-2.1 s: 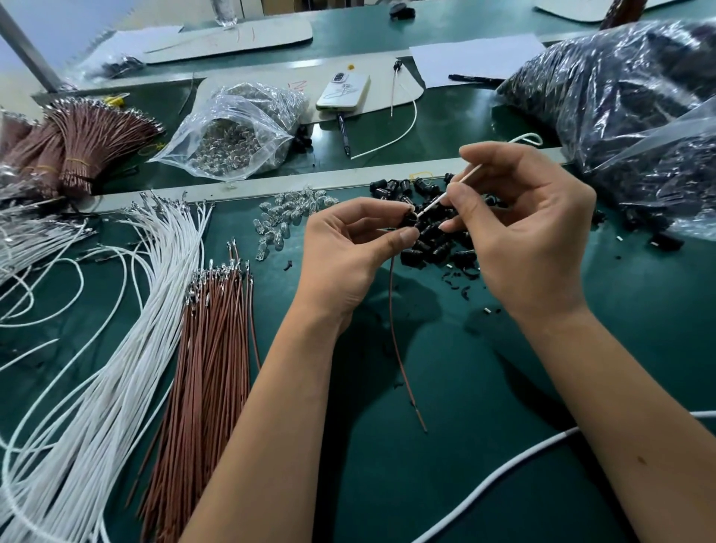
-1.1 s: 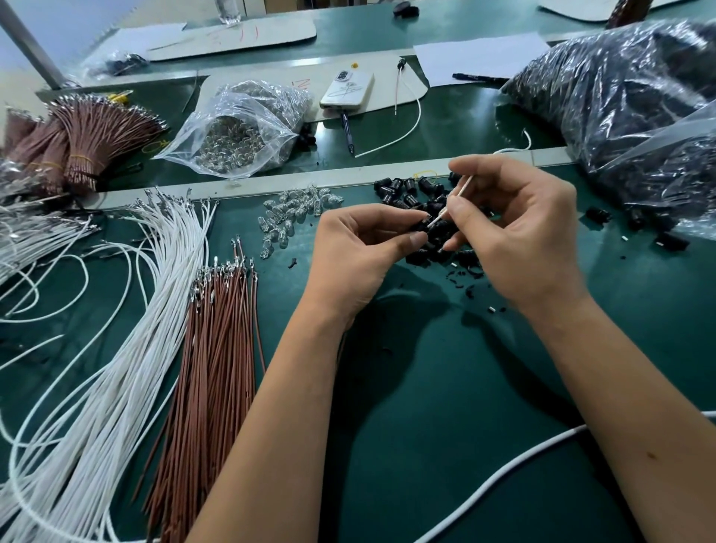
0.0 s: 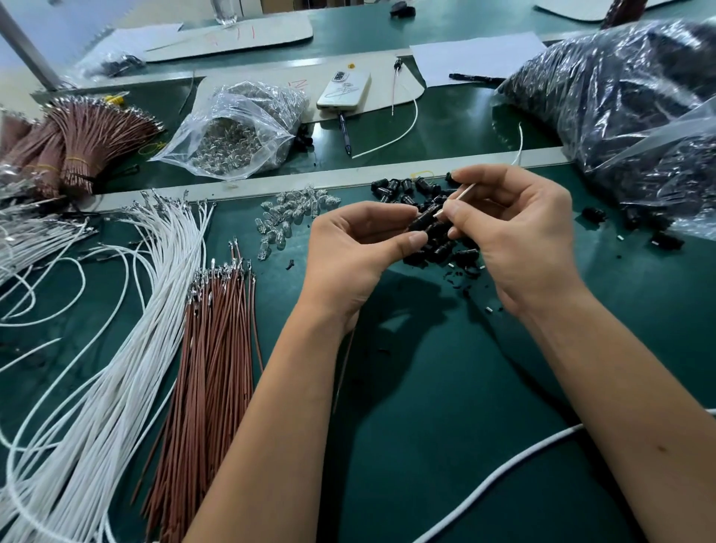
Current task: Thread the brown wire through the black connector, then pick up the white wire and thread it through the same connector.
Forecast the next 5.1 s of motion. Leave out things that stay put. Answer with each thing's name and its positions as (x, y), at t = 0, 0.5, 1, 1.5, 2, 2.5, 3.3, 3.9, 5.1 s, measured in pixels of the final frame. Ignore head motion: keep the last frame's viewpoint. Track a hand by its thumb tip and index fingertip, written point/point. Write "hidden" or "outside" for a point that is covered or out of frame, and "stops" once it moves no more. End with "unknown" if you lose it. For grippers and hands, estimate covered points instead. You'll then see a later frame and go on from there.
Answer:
black connector: (423, 221) (424, 216) (427, 219) (425, 216) (383, 193) (369, 182) (384, 195) (404, 201) (400, 220)
brown wire: (350, 341) (348, 342) (380, 341) (414, 340) (406, 315) (387, 305) (383, 306) (400, 317) (387, 319)
white wire: (471, 187) (508, 167) (503, 168) (461, 157) (393, 154) (382, 231) (411, 357) (416, 371) (428, 369)
left hand: (423, 245)/(414, 219) (418, 233)/(417, 218) (418, 239)/(417, 221) (422, 233)/(413, 219) (384, 203)/(389, 196) (370, 194)/(380, 181) (382, 206)/(382, 195) (413, 218)/(403, 207) (398, 207)/(396, 204)
right hand: (443, 205)/(453, 179) (453, 200)/(459, 176) (440, 212)/(447, 191) (435, 198)/(451, 128) (401, 256)/(410, 274) (387, 302)/(398, 337) (388, 296)/(398, 315) (395, 261)/(405, 266) (398, 239)/(397, 256)

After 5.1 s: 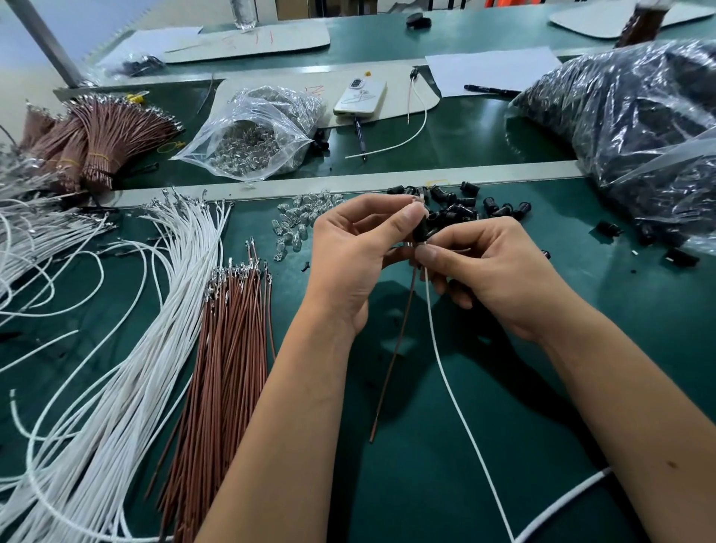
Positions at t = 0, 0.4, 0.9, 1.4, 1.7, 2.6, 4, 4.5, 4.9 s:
brown wire: (404, 325) (403, 320) (405, 315) (417, 324) (416, 324) (417, 324) (411, 310) stops
white wire: (443, 375) (445, 373) (449, 370) (461, 377) (461, 378) (459, 381) (457, 377) (464, 380) (466, 379)
left hand: (419, 214)/(417, 211) (421, 218)/(418, 211) (422, 218)/(418, 208) (419, 223)/(415, 215) (418, 231)/(409, 217) (409, 223)/(408, 213) (433, 241)/(424, 212) stops
right hand: (418, 245)/(415, 262) (417, 253)/(418, 258) (421, 245)/(420, 246) (422, 251)/(426, 258) (424, 248)/(422, 258) (422, 249)/(419, 257) (429, 239)/(417, 231) (424, 243)/(421, 240) (425, 243)/(421, 242)

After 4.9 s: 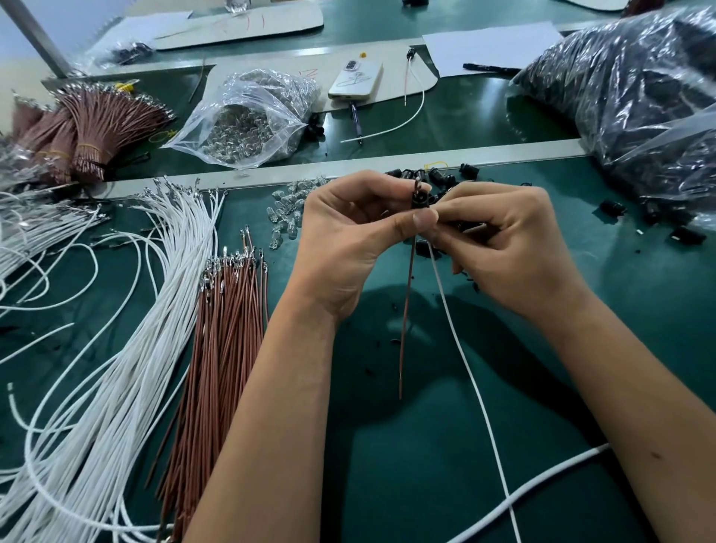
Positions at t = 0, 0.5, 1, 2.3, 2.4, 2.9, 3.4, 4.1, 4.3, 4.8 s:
black connector: (421, 199) (422, 199) (426, 204) (416, 195) (416, 200) (438, 202) stops
brown wire: (407, 294) (406, 289) (409, 292) (419, 295) (408, 297) (412, 299) (408, 295) (406, 288) (407, 283) (391, 287)
left hand: (430, 227)/(422, 202) (430, 230)/(420, 201) (435, 229)/(430, 195) (430, 220)/(415, 200) (428, 222)/(412, 202) (433, 238)/(406, 216) (433, 236)/(404, 215) (421, 226)/(417, 209) (428, 222)/(418, 207) (423, 211)/(423, 206)
right hand: (422, 226)/(418, 225) (426, 212)/(425, 209) (430, 214)/(430, 212) (429, 215)/(426, 220) (445, 198)/(431, 197) (430, 215)/(441, 206) (430, 215)/(440, 186) (425, 216)/(433, 189) (426, 216)/(436, 191) (427, 210)/(435, 184)

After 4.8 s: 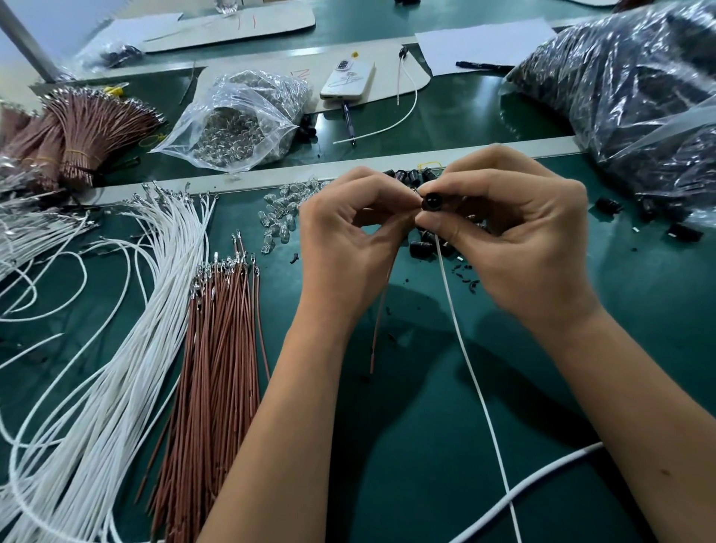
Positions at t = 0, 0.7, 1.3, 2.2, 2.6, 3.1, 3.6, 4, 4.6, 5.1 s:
black connector: (432, 203) (436, 199) (437, 185) (385, 180) (281, 186) (402, 198) (433, 211) (437, 223) (437, 230) (435, 230)
brown wire: (385, 291) hidden hidden (369, 293) (323, 314) hidden hidden hidden hidden hidden
white wire: (468, 362) (465, 358) (466, 357) (410, 358) (396, 365) (395, 361) (396, 363) (391, 373) (385, 381) (383, 387)
small clear bulb: hidden hidden hidden hidden hidden (436, 180) (445, 205) (443, 217) (444, 226) (440, 224)
left hand: (416, 214)/(416, 209) (409, 212)/(416, 210) (430, 232)/(431, 221) (386, 200)/(366, 200) (283, 198)/(280, 191) (394, 210)/(398, 199) (423, 220)/(434, 206) (427, 229)/(434, 219) (426, 236)/(436, 225) (426, 237)/(435, 231)
right hand: (419, 213)/(427, 187) (425, 208)/(435, 184) (421, 205)/(433, 180) (386, 186)/(377, 211) (322, 198)/(337, 187) (438, 161)/(437, 174) (457, 197)/(452, 199) (450, 218)/(448, 217) (446, 226)/(447, 228) (443, 227)/(447, 228)

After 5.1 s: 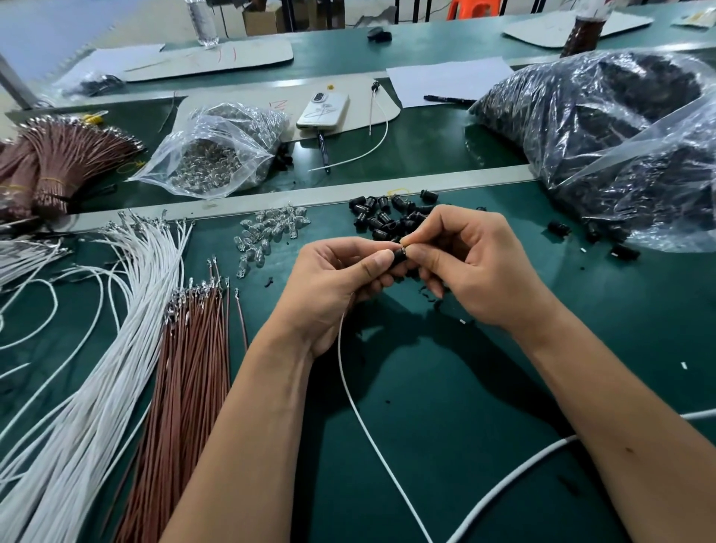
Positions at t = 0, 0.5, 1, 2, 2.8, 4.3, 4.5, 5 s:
black connector: (398, 254) (399, 251) (393, 258) (400, 253) (391, 253) (381, 240) (376, 231) (380, 217)
white wire: (352, 405) (359, 405) (359, 415) (353, 409) (353, 412) (355, 419) (355, 413) (377, 395)
left hand: (390, 261)/(399, 255) (402, 268)/(395, 253) (401, 274)/(391, 258) (403, 270)/(396, 258) (403, 264)/(395, 257) (383, 253)/(380, 247) (378, 242)/(375, 239) (396, 224)/(397, 230)
right hand: (407, 251)/(410, 252) (412, 244)/(412, 244) (409, 252)/(410, 254) (413, 236)/(411, 247) (403, 235)/(413, 251) (407, 225)/(391, 246) (403, 231)/(387, 217) (384, 240)/(377, 238)

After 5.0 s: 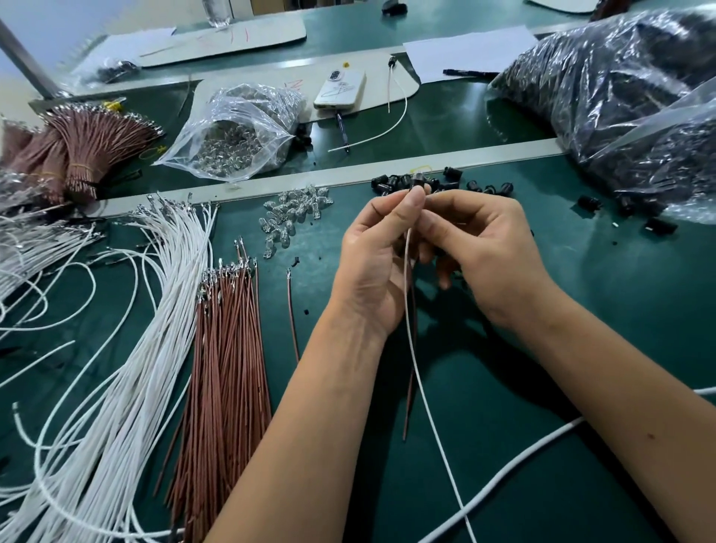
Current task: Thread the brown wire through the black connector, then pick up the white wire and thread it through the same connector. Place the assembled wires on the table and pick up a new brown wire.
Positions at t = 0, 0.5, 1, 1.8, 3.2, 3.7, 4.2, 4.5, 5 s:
black connector: (417, 188) (413, 199) (367, 136) (394, 17) (421, 52) stops
brown wire: (413, 319) (461, 318) (420, 268) (402, 72) (405, 86) stops
white wire: (415, 364) (453, 360) (434, 319) (395, 77) (396, 117) stops
brown wire: (293, 322) (293, 322) (293, 322) hidden (274, 394) (329, 209) (461, 148) (515, 155) (521, 155)
left hand: (427, 198)/(428, 204) (421, 215)/(413, 187) (372, 144)/(370, 140) (400, 103)/(395, 111) (202, 215)/(200, 225) (309, 198)/(330, 236) (431, 190)/(437, 228) (397, 227)/(426, 207) (406, 218)/(417, 203)
right hand: (414, 215)/(406, 214) (423, 221)/(411, 233) (399, 228)/(390, 258) (400, 47)/(401, 47) (281, 298)/(296, 293) (358, 146)/(353, 152) (434, 182)/(428, 196) (460, 185)/(456, 185) (452, 193)/(448, 189)

